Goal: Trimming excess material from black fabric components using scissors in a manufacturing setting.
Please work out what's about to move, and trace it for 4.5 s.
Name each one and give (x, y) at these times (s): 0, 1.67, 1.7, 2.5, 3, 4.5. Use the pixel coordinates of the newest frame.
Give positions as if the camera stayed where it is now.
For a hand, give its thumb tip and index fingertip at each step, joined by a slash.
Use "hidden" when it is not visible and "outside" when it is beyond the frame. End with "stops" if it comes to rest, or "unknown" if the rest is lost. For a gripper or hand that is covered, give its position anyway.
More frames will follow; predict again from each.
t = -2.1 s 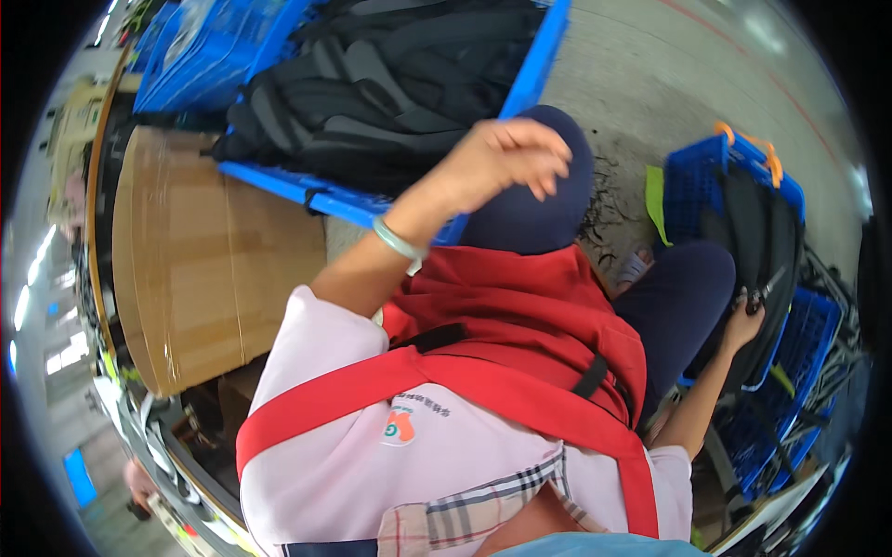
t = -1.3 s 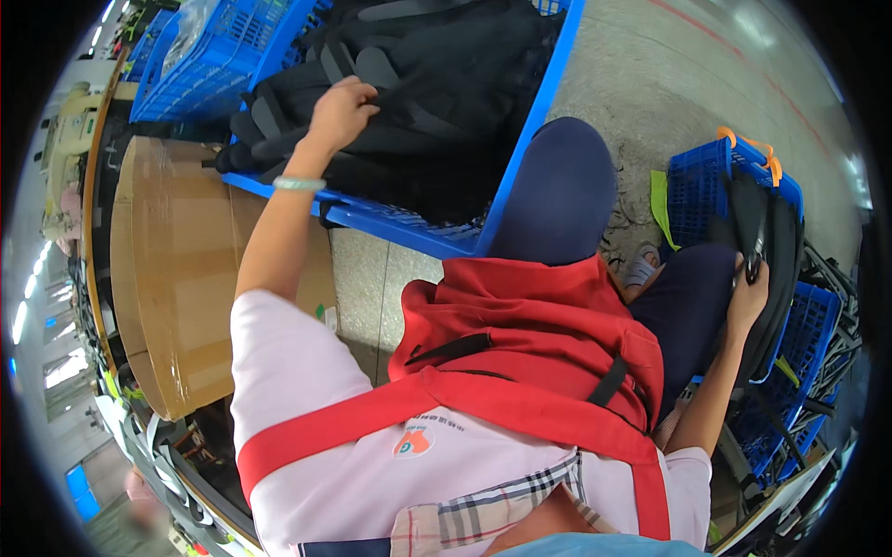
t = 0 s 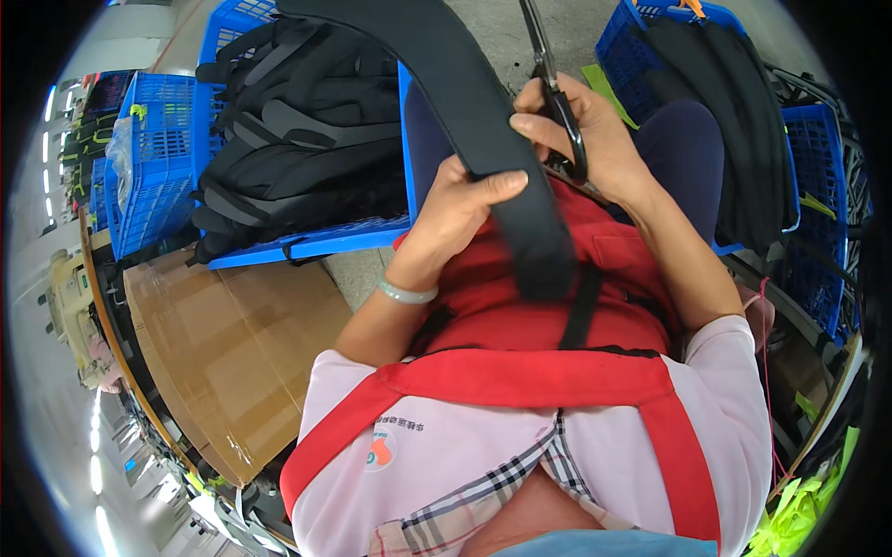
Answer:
black-handled scissors: (551, 86) (602, 106) (609, 102) (652, 114) (626, 128) (578, 180)
black padded shoulder strap: (467, 97) (405, 6) (421, 20) (454, 89) (404, 91) (415, 87)
left hand: (511, 171)/(521, 149) (454, 50)/(448, 36) (462, 83)/(457, 63) (510, 139)/(517, 121) (491, 124)/(481, 95) (496, 136)/(485, 115)
right hand: (523, 122)/(528, 110) (575, 140)/(591, 129) (581, 130)/(595, 119) (612, 121)/(605, 121) (574, 157)/(581, 147) (575, 238)/(605, 197)

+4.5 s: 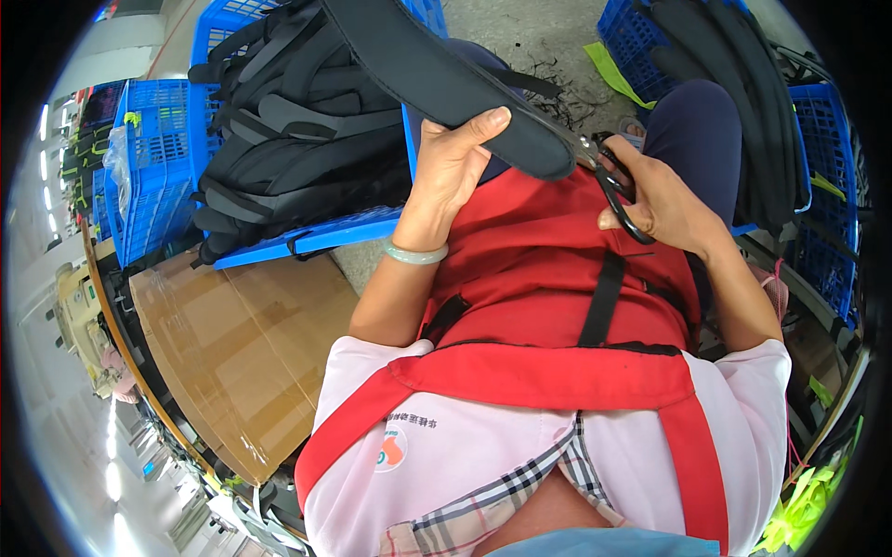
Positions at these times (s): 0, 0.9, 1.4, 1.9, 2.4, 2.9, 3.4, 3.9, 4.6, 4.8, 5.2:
black-handled scissors: (592, 159) (585, 160) (588, 161) (577, 149) (570, 143) (567, 143) (564, 149) (557, 141) (564, 135) (612, 102) (793, 159)
black padded shoulder strap: (415, 67) (414, 72) (418, 69) (428, 66) (420, 66) (426, 70) (416, 68) (426, 71) (432, 59) (468, 33) (738, 70)
left hand: (504, 115)/(491, 92) (513, 127)/(500, 104) (508, 125)/(495, 101) (504, 125)/(492, 97) (505, 121)/(496, 100) (478, 108)/(471, 83) (488, 113)/(479, 92) (470, 106)/(467, 86) (493, 116)/(485, 91) (515, 134)/(516, 107) (573, 68)/(589, 57)
right hand: (592, 221)/(621, 177) (582, 232)/(608, 171) (578, 218)/(613, 179) (583, 179)/(600, 163) (575, 193)/(592, 157) (573, 199)/(586, 154) (568, 182)/(578, 155) (567, 175)/(576, 148) (567, 173)/(578, 149) (592, 125)/(609, 120) (776, 118)/(772, 122)

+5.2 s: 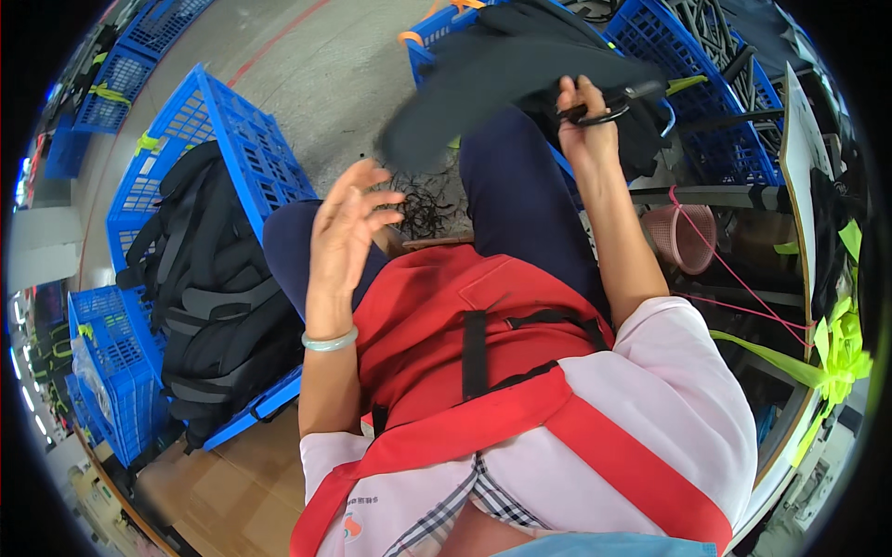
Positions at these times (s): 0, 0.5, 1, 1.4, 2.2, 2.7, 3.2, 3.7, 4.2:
black-handled scissors: (613, 103) (597, 89) (606, 88) (560, 80) (359, 252) (376, 217) (388, 211) (424, 222) (433, 247)
black padded shoulder strap: (523, 67) (552, 74) hidden hidden hidden hidden hidden hidden hidden
black padded shoulder strap: hidden hidden hidden hidden (261, 281) (260, 239) (269, 234) (276, 245) (278, 245)
left hand: (362, 192)/(378, 167) (400, 214)/(402, 196) (276, 267)/(278, 253) (268, 321)/(266, 315) (235, 264)/(233, 263) (348, 266)/(345, 247) (347, 253)/(334, 238) (350, 254)/(338, 243) (348, 257)/(335, 246)
right hand: (578, 80)/(576, 87) (581, 98)/(590, 96) (603, 100)/(613, 95) (540, 89)/(547, 89) (370, 283)/(366, 255) (370, 262)/(380, 242) (371, 243)/(383, 230) (435, 268)/(440, 229) (453, 298)/(459, 247)

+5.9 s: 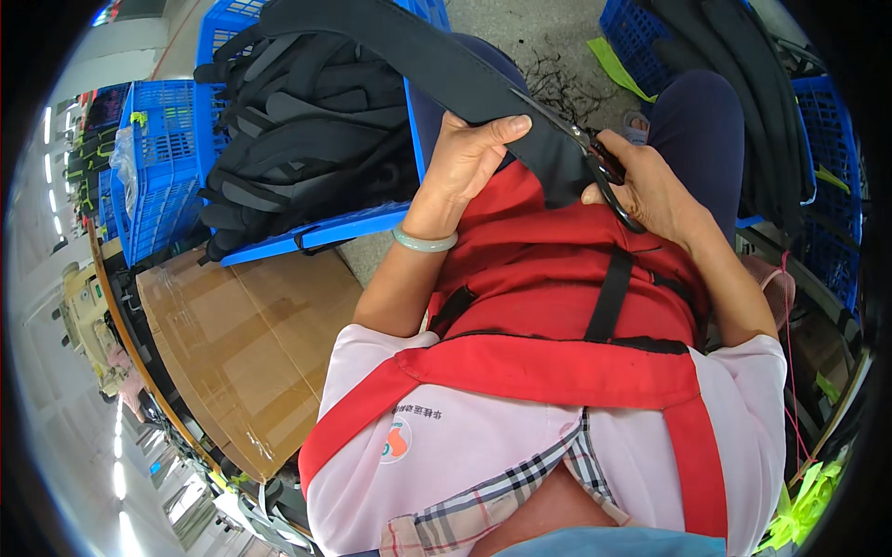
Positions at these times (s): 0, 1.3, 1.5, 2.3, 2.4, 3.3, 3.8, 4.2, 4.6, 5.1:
black-handled scissors: (587, 145) (583, 140) (579, 139) (579, 134) (576, 135) (568, 120) stops
black padded shoulder strap: (439, 67) (450, 62) (451, 63) (449, 58) (449, 60) (452, 51) (465, 56) stops
left hand: (524, 123)/(513, 104) (511, 110)/(505, 95) (509, 110)/(503, 94) (506, 97)/(500, 85) (505, 101)/(498, 89) (501, 87)/(493, 72) (499, 80)/(492, 68) stops
right hand: (578, 199)/(609, 166) (572, 198)/(598, 154) (573, 201)/(599, 163) (568, 183)/(592, 149) (568, 191)/(590, 148) (560, 162)/(585, 143) (566, 164)/(590, 129) stops

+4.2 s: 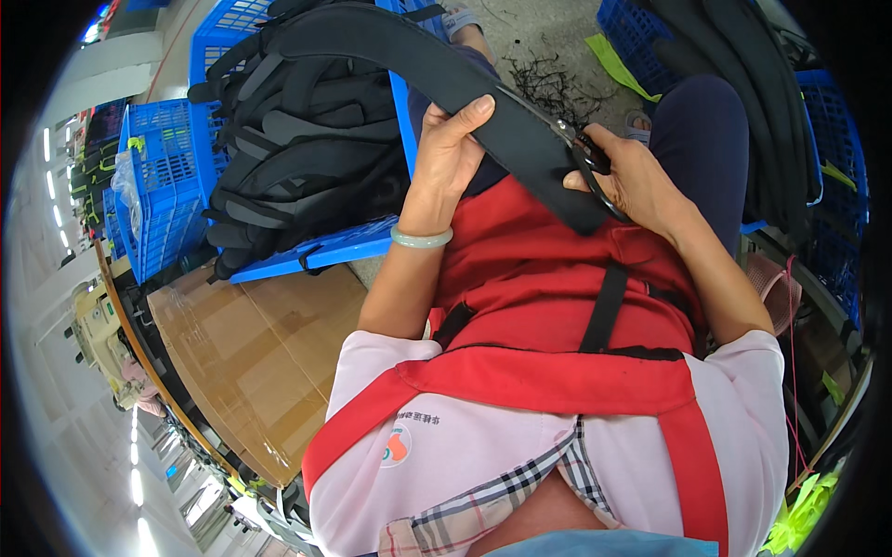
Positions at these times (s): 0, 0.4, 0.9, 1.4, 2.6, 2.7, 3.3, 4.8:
black-handled scissors: (573, 141) (568, 139) (566, 140) (568, 146) (559, 140) (560, 140) (567, 143) (554, 143)
left hand: (486, 102)/(480, 89) (484, 103)/(479, 92) (482, 103)/(476, 89) (478, 108)/(476, 90) (479, 102)/(471, 87) (479, 101)/(472, 86) (476, 102)/(468, 86) (496, 121)/(487, 107)
right hand: (562, 188)/(587, 153) (558, 192)/(585, 152) (561, 195)/(584, 149) (561, 194)/(586, 160) (550, 191)/(580, 160) (550, 189)/(580, 159) (555, 189)/(576, 159) (539, 195)/(573, 149)

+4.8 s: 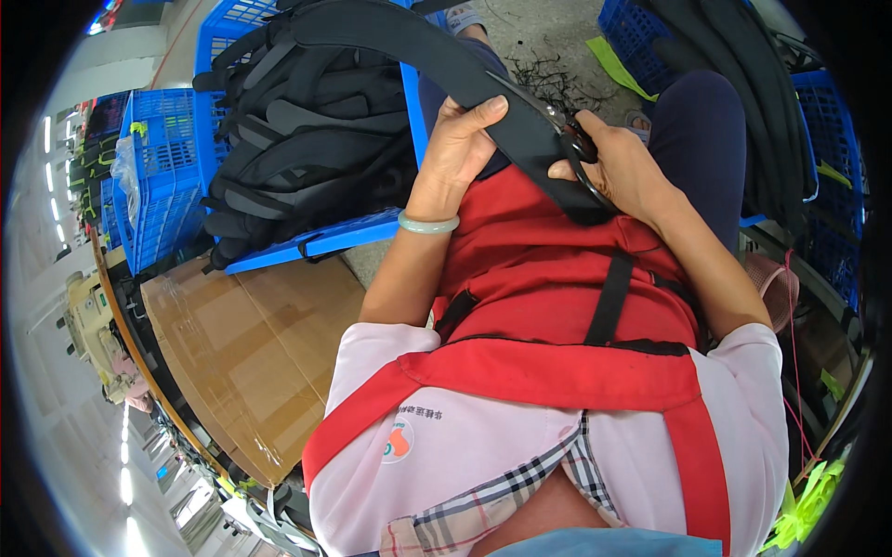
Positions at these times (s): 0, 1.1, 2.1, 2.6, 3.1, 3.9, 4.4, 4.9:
black padded shoulder strap: (463, 70) (460, 65) (451, 64) (453, 72) (454, 71) (444, 65) (449, 67) (442, 64)
left hand: (506, 104)/(498, 90) (492, 96)/(484, 82) (482, 94)/(473, 77) (480, 95)/(472, 76) (481, 95)/(475, 80) (480, 87)/(467, 72) (480, 93)/(471, 74) (487, 94)/(478, 74)

